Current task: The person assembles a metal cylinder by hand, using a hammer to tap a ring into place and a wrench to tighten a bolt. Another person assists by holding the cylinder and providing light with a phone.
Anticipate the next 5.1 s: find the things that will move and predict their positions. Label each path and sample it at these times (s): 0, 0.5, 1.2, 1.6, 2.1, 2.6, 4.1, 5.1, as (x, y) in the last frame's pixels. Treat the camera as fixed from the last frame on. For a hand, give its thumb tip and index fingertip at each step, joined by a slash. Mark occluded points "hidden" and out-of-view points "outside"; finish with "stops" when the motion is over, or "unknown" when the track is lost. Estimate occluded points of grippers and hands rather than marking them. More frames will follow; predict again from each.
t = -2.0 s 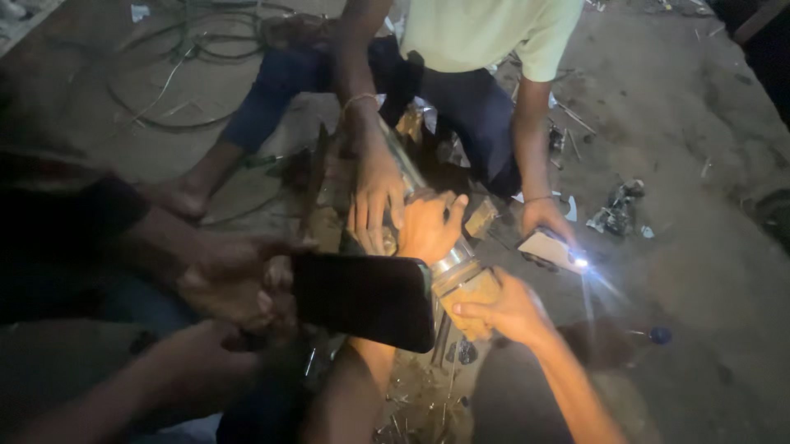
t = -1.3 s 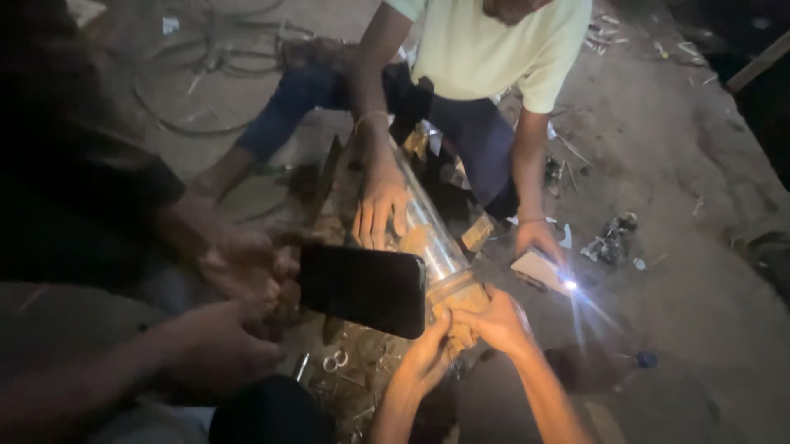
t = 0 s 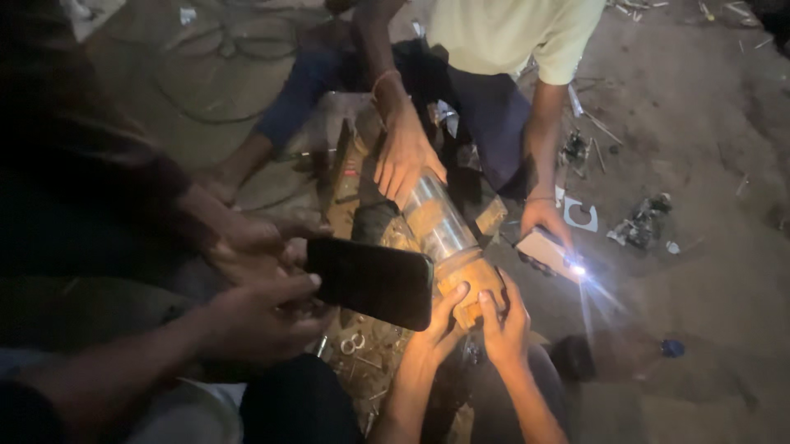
rusty orange metal end cap: (472, 290) (471, 290) (470, 284) (476, 285) (472, 289) (467, 300) (451, 307) (459, 300)
left hand: (463, 285)/(472, 269) (450, 276)/(484, 251) (481, 290)/(476, 275) (470, 285)/(480, 275) (473, 282)/(473, 281) (455, 290)/(459, 287) (435, 301)/(438, 293) (447, 294)/(450, 282)
right hand: (484, 295)/(498, 271) (463, 307)/(489, 270) (506, 280)/(497, 280) (511, 284)/(500, 279) (520, 290)/(499, 284) (629, 352)/(610, 349) (442, 308)/(452, 308) (489, 418)/(463, 419)

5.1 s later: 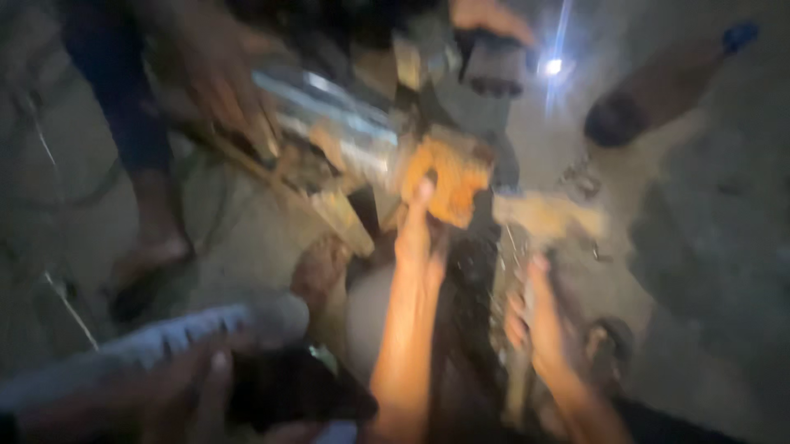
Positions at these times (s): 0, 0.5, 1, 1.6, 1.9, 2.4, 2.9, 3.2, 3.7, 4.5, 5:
rusty orange metal end cap: (447, 176) (435, 195) (467, 196) (457, 168) (455, 172) (449, 165) (448, 174) (508, 212) (634, 245) (652, 272) (645, 262)
small sledge hammer: (533, 271) (501, 309) (601, 305) (596, 306) (576, 272) (570, 251) (541, 300) stops
left hand: (428, 186)/(427, 161) (428, 197)/(424, 170) (444, 200)/(444, 180) (434, 173)/(438, 153) (437, 171)/(438, 150) (425, 157)/(425, 137) (438, 166)/(422, 144) (524, 221)/(511, 193) (565, 242)/(543, 221) (569, 285)/(555, 253) (531, 246)/(525, 227)
right hand: (553, 262)/(529, 276) (509, 303)/(485, 326) (638, 277)/(600, 285) (624, 280)/(594, 289) (606, 253)/(573, 262) (545, 218)/(563, 230) (538, 231)/(552, 225) (562, 165)/(526, 168) (605, 228)/(652, 222) (600, 258)/(665, 247) (573, 201)/(586, 185)

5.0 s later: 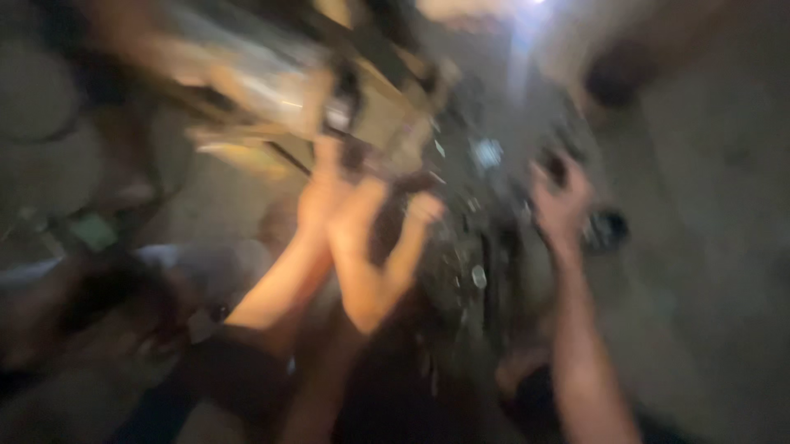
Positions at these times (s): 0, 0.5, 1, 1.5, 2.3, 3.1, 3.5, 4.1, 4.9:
rusty orange metal end cap: (599, 228) (598, 232) (593, 229) (596, 140) (383, 125) (423, 139) (539, 180) (565, 157) (396, 124)
left hand: (434, 205)/(430, 185) (277, 181)/(266, 161) (222, 70)/(237, 83) (293, 34)/(291, 24) (310, 52)/(314, 43) (309, 54)/(310, 44) (311, 64)/(311, 47) (322, 61)/(319, 50) (327, 67)/(331, 56)
right hand: (533, 159)/(552, 142) (567, 215)/(649, 231) (554, 228)/(614, 202) (535, 231)/(557, 149) (356, 159)/(396, 78) (418, 156)/(439, 106) (510, 197)/(537, 144) (560, 145)/(581, 118) (379, 156)/(409, 83)

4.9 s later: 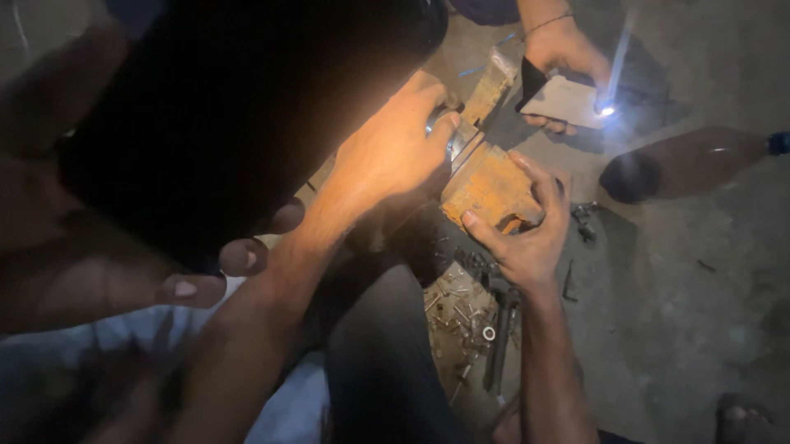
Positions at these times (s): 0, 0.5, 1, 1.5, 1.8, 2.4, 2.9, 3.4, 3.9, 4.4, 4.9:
rusty orange metal end cap: (491, 192) (491, 197) (498, 198) (496, 199) (498, 194) (505, 179) (509, 177) (512, 177) (517, 174) (524, 179) (508, 189)
left hand: (439, 127)/(436, 115) (222, 142)/(322, 175) (187, 128)/(337, 201) (439, 114)/(424, 83) (441, 132)/(434, 111) (416, 179)/(416, 185) (505, 184)/(515, 161) (511, 201)/(507, 191) (487, 204)/(479, 189) (452, 205)/(480, 195) (480, 247)/(472, 238)
right hand: (466, 216)/(515, 161) (488, 202)/(510, 157) (506, 187)/(510, 153) (525, 174)/(515, 157) (527, 160)/(509, 155) (514, 161)/(518, 136) (528, 156)/(533, 130) (553, 177)/(559, 132) (583, 142)/(526, 147) (575, 174)/(545, 147) (515, 214)/(552, 155)

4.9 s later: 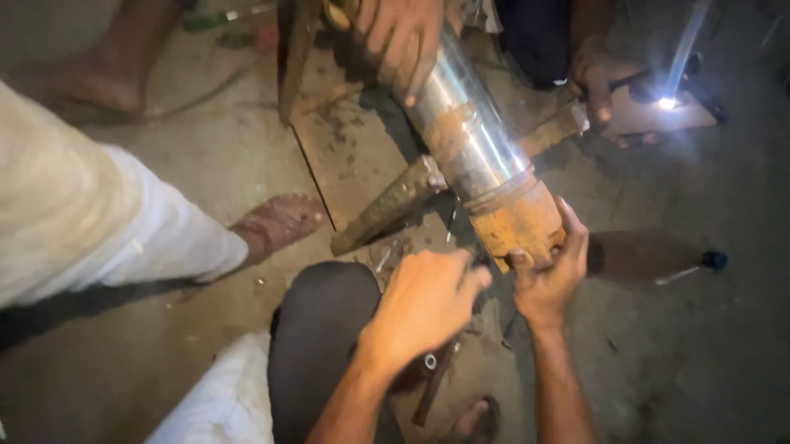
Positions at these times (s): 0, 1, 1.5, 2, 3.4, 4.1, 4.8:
rusty orange metal end cap: (518, 222) (516, 223) (511, 223) (511, 224) (511, 219) (510, 218) (500, 218)
left hand: (488, 264)/(474, 256) (485, 136)/(485, 110) (485, 133)/(484, 107) (488, 134)/(493, 117) (488, 138)/(487, 114) (485, 137)/(484, 113) (477, 134)/(479, 111)
right hand: (521, 245)/(561, 206) (542, 238)/(523, 204) (485, 264)/(554, 207) (534, 243)/(540, 226) (488, 286)/(492, 267) (441, 332)/(433, 317) (486, 273)/(493, 251)

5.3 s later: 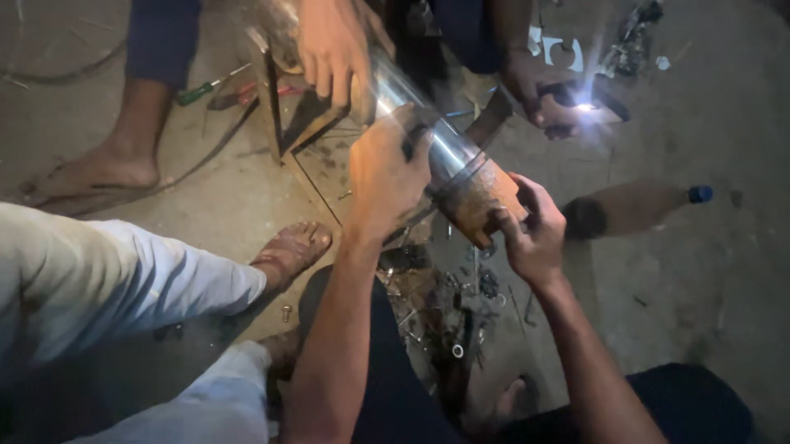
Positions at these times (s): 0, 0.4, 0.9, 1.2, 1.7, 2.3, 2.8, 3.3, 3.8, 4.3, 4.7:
left hand: (429, 133)/(430, 116) (430, 128)/(428, 110) (435, 126)/(433, 108) (437, 127)/(436, 108) (437, 125)/(434, 111) (443, 124)/(443, 107) (440, 131)/(441, 116) (441, 125)/(437, 109) (438, 130)/(430, 109) (439, 140)/(434, 122) (426, 154)/(434, 127)
right hand: (496, 205)/(517, 172) (468, 269)/(507, 218) (505, 213)/(489, 229) (493, 255)/(540, 203) (485, 237)/(481, 224) (516, 197)/(500, 210) (498, 232)/(530, 179) (499, 261)/(544, 209) (552, 186)/(489, 192) (516, 254)/(509, 266) (458, 313)/(501, 321)

